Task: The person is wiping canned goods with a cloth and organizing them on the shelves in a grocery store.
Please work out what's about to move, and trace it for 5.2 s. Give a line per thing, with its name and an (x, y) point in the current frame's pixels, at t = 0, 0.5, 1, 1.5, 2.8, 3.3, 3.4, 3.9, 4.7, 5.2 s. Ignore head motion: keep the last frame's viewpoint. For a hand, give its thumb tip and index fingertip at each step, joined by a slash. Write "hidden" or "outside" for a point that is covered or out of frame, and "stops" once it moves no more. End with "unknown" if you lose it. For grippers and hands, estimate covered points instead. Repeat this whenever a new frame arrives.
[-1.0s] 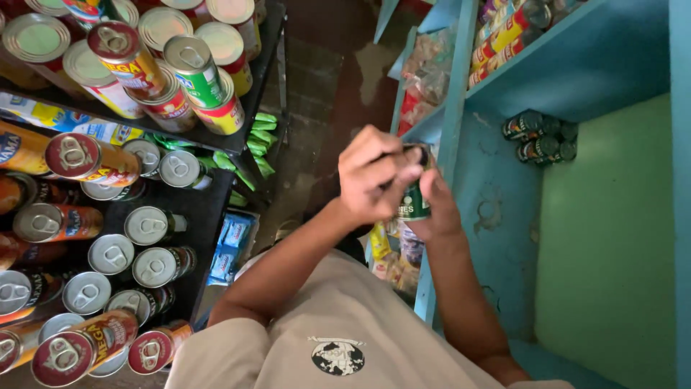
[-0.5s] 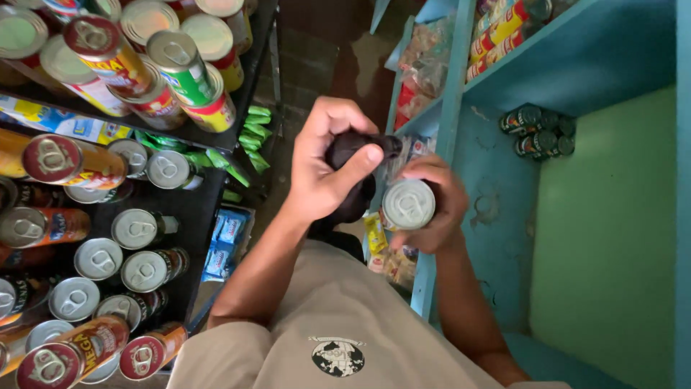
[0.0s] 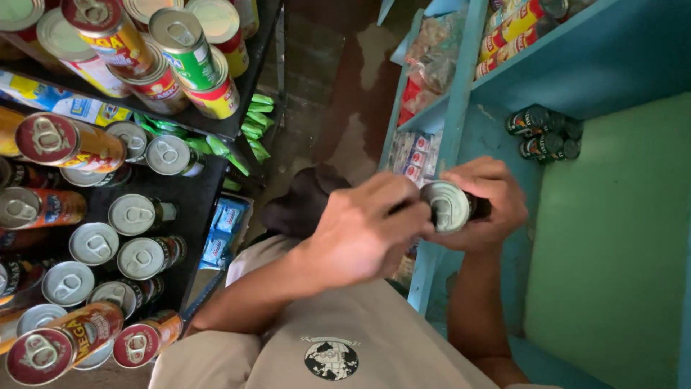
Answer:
green sardine can: (451, 207) (432, 221) (456, 215) (462, 210) hidden hidden (445, 255) (468, 176) (439, 180) (447, 178)
dark cloth: (308, 202) (301, 204) (358, 173) (329, 199) (319, 205) (323, 207) (317, 210) (330, 198) (344, 201) (338, 199)
left hand: (425, 213)/(427, 221) (424, 201)/(428, 206) (354, 149)/(342, 146) (427, 240)/(448, 234) (455, 257)/(462, 265) (448, 248)/(474, 246) (451, 237)/(459, 239) (454, 208)/(450, 201) (449, 221)/(454, 215) (457, 208)/(462, 208)
right hand: (407, 219)/(449, 180) (399, 204)/(427, 193) (421, 246)/(468, 189) (431, 212)/(461, 179) (454, 227)/(454, 208) (423, 241)/(436, 212) (417, 256)/(440, 228) (523, 180)/(459, 142) (466, 168)/(430, 166) (471, 173)/(440, 168)

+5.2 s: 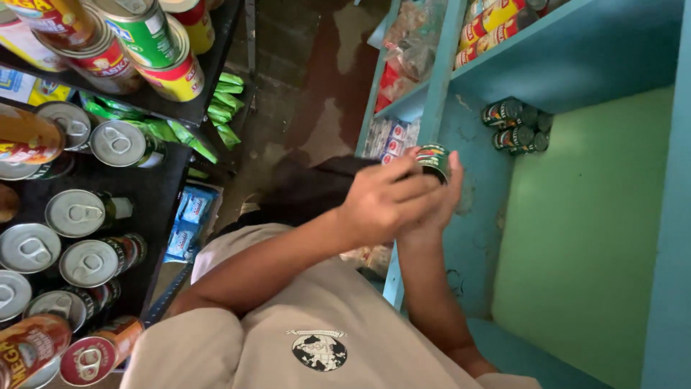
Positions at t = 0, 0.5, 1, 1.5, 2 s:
dark cloth: (318, 189) (415, 187) (341, 186) (337, 184) (324, 180)
left hand: (439, 195)/(445, 195) (446, 194)/(447, 171) (453, 193)/(462, 192) (435, 189)/(448, 190) (414, 192)/(436, 184)
right hand: (454, 160)/(424, 156) (466, 156)/(439, 150) (471, 154)/(438, 146) (466, 158)/(434, 154) (474, 150)/(440, 145)

